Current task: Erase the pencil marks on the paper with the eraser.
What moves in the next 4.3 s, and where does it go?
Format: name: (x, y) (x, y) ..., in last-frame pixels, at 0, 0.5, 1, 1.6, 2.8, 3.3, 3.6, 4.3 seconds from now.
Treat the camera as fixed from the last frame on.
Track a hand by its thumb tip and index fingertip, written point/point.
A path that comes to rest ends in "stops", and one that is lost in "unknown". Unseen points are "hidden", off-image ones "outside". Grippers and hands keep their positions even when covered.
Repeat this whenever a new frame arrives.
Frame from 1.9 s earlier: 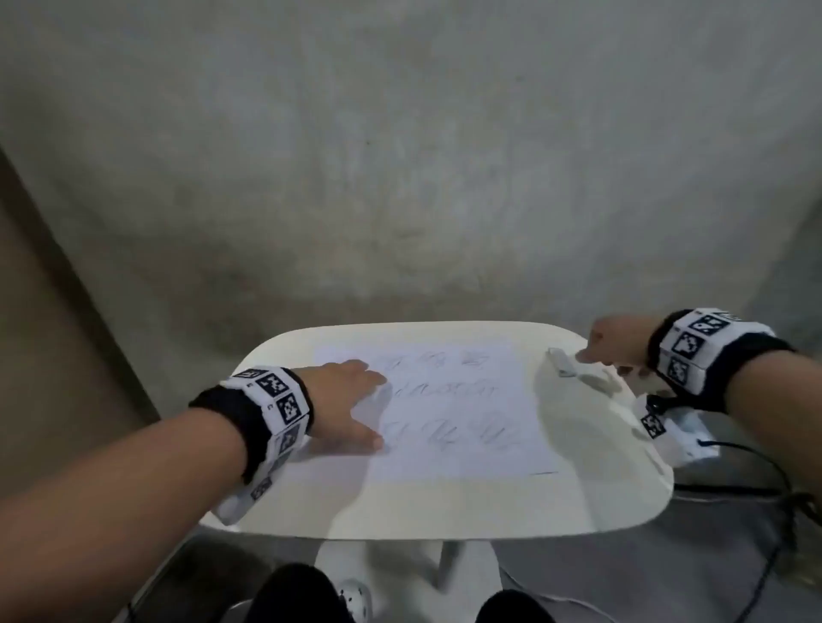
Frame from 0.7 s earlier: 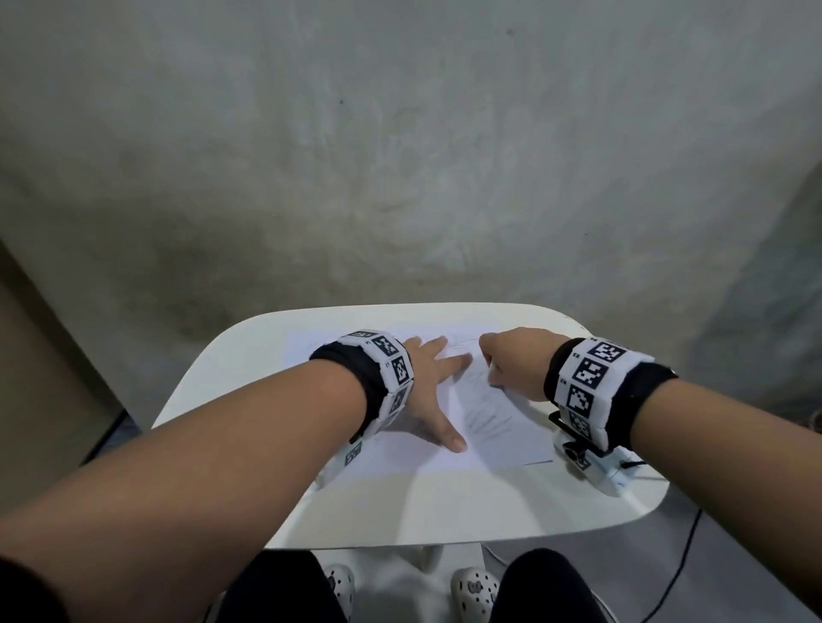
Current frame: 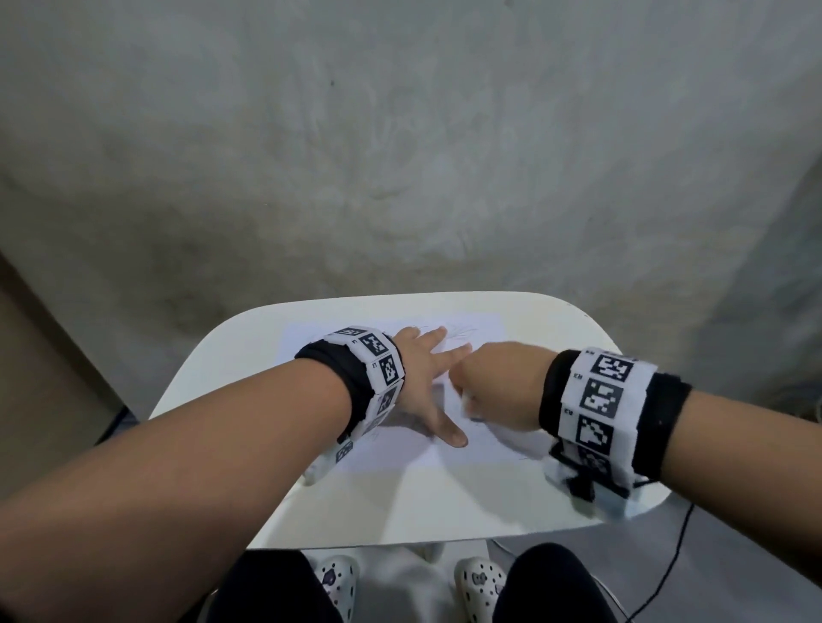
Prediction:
small white eraser: (469, 409) (460, 411) (458, 402) (484, 387) (476, 420) (487, 409) (493, 403) (507, 389)
left hand: (459, 441)/(468, 344) (459, 443)/(465, 348) (458, 438)/(463, 337) (458, 442)/(466, 344) (449, 457)/(469, 347) stops
right hand: (479, 392)/(488, 400) (473, 398)/(471, 398) (467, 394)/(462, 385) (481, 381)/(488, 381) (486, 415)/(481, 405) (481, 425)/(462, 416) (487, 434)/(471, 424) (508, 388)/(507, 387)

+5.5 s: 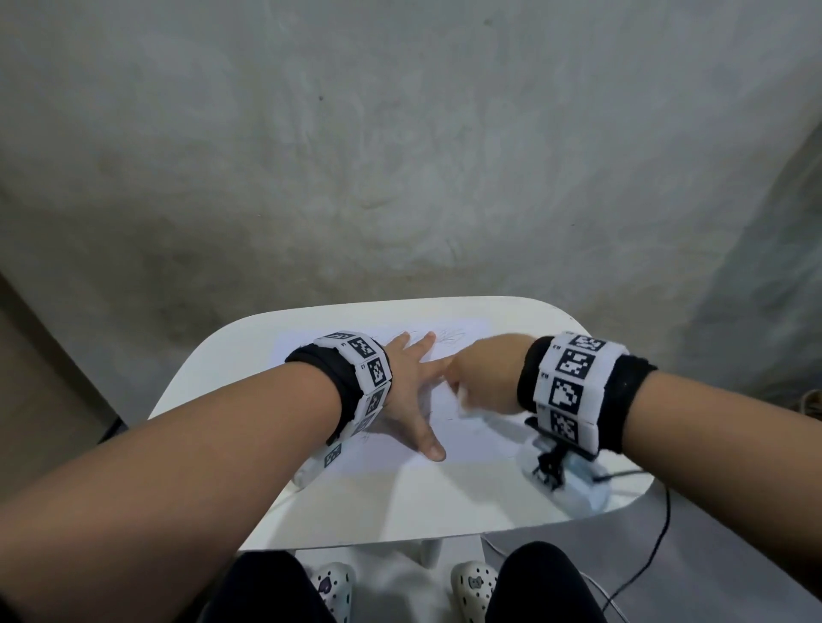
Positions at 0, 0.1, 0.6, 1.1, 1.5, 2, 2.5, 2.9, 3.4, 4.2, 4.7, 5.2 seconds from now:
small white eraser: (464, 403) (468, 400) (481, 405) (488, 404) (497, 410) (505, 407) (504, 370) (484, 383) (496, 413) (484, 396) (478, 386) (474, 400)
white paper sheet with pencil scribbles: (392, 390) (392, 390) (391, 391) (390, 388) (390, 389) (391, 389) (392, 390) (391, 390) (390, 391) (391, 390) (410, 391) (412, 388)
left hand: (437, 458)/(463, 354) (437, 458)/(463, 351) (436, 458)/(459, 350) (435, 459)/(458, 350) (434, 459)/(458, 352) (434, 458)/(459, 351) (434, 459)/(458, 352) (437, 458)/(457, 351) (436, 460)/(459, 351) (436, 456)/(457, 351) (450, 451)/(468, 346) (414, 451)/(441, 348)
right hand: (463, 402)/(462, 397) (470, 395)/(467, 388) (487, 405)/(482, 403) (496, 402)/(489, 406) (502, 405)/(502, 413) (507, 407)/(508, 416) (506, 367)/(499, 377) (485, 372)/(490, 374) (494, 396)/(496, 404) (487, 425)/(470, 408) (476, 378)/(474, 379) (479, 399)/(472, 399)

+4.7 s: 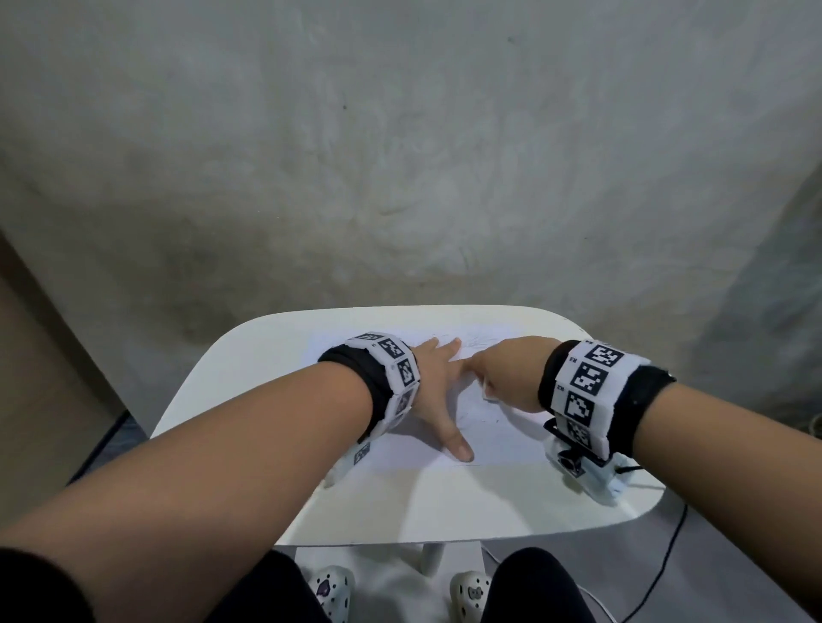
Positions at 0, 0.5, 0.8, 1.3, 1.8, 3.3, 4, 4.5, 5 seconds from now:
small white eraser: (489, 393) (486, 407) (485, 405) (484, 401) (483, 398) (454, 408) (444, 418) (453, 439) (476, 420)
left hand: (460, 456)/(480, 353) (425, 455)/(453, 354) stops
right hand: (487, 385)/(486, 387) (490, 406)/(483, 405) (489, 421)/(478, 417) (484, 415)/(476, 406) (483, 397)/(483, 396) (454, 408)/(452, 394) (447, 411)/(447, 405) (461, 430)/(452, 423) (464, 412)/(451, 399)

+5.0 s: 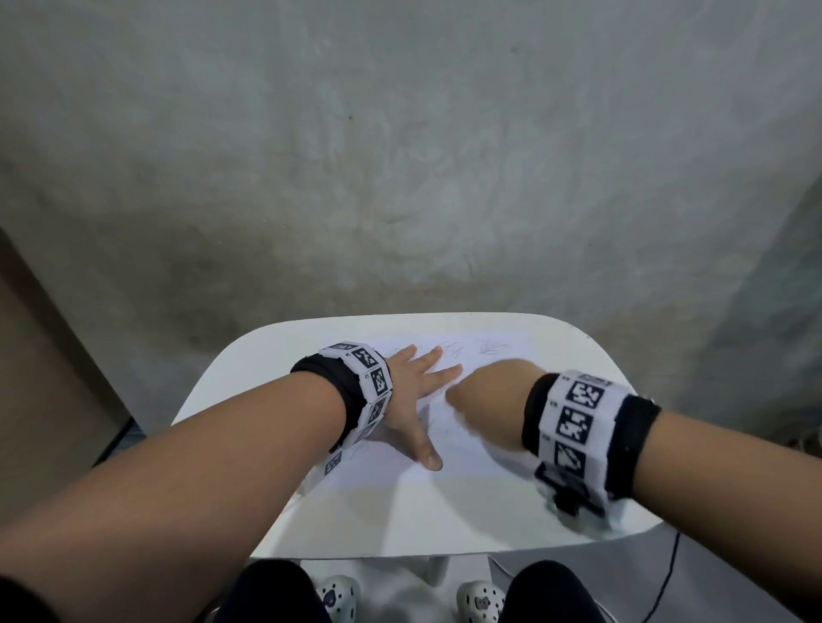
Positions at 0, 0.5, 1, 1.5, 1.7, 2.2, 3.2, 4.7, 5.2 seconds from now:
small white eraser: (484, 429) (506, 410) (521, 377) (522, 381) (503, 409) (495, 412) hidden (477, 380) (464, 380)
left hand: (431, 466)/(457, 363) (432, 466)/(458, 363) (433, 472)/(452, 375) (465, 450)/(476, 352) (464, 450)/(476, 352) (464, 452)/(475, 353) (464, 452)/(477, 353) (408, 449)/(425, 349) (411, 448)/(426, 348)
right hand: (471, 421)/(458, 409) (510, 403)/(508, 409) (532, 367)/(531, 364) (527, 375)/(527, 383) (506, 399)/(508, 405) (501, 402)/(505, 401) (488, 389)/(483, 387) (483, 377)/(485, 379) (466, 378)/(466, 379)

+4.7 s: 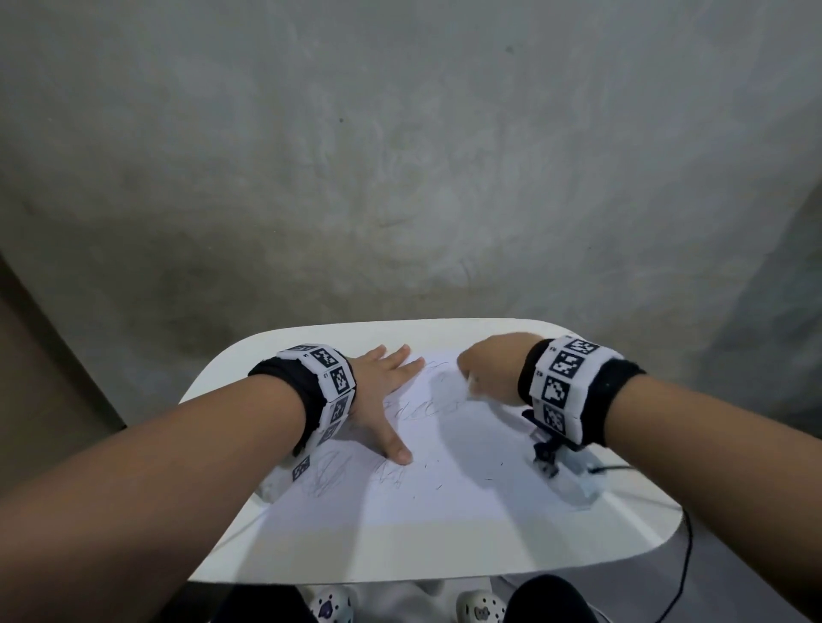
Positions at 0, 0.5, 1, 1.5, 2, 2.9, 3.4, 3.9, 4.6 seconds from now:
small white eraser: (473, 390) (460, 391) (454, 398) (438, 408) (423, 421) (431, 387) (440, 388) (457, 389) (436, 389)
right hand: (479, 387)/(481, 389) (462, 388)/(462, 388) (458, 390)/(462, 394) (444, 399)/(450, 396) (432, 410)/(433, 405) (434, 392)/(433, 382) (438, 391)/(440, 379) (462, 389)/(467, 387) (436, 390)/(440, 387)

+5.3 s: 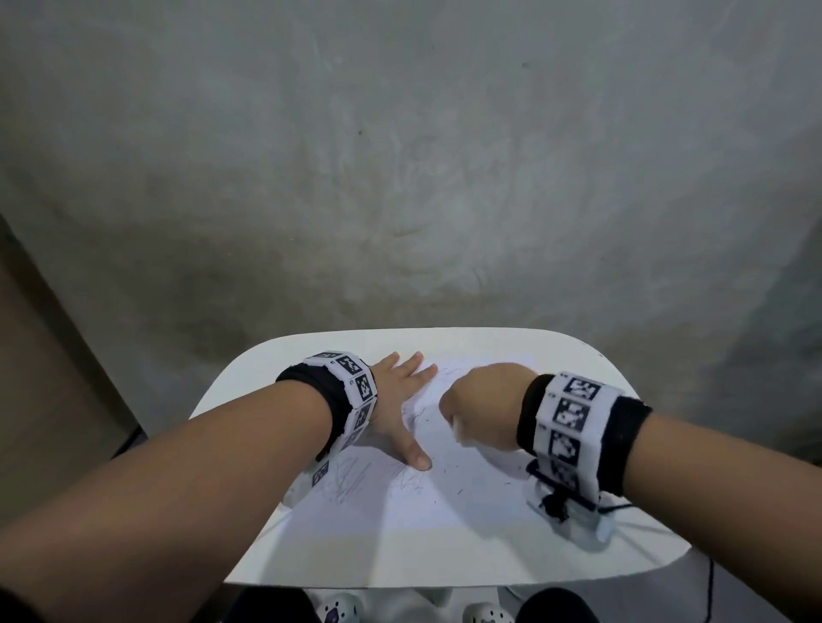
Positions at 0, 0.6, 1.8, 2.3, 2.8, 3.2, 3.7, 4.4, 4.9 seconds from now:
small white eraser: (460, 433) (517, 367) (504, 389) (507, 378) (501, 381) hidden hidden (483, 371) hidden
white paper sheet with pencil scribbles: (437, 434) (429, 456) (438, 454) stops
left hand: (421, 469)/(435, 365) (439, 474)/(443, 367) (468, 475)/(478, 368) (467, 476)/(475, 369) (468, 475)/(471, 368) stops
right hand: (468, 421)/(469, 423) (515, 372)/(508, 363) (517, 384)/(501, 397) (512, 375)/(501, 377) (510, 376)/(497, 377) (497, 385)/(489, 387) (495, 385)/(477, 383) (489, 371)/(486, 367) (487, 383)/(485, 380)

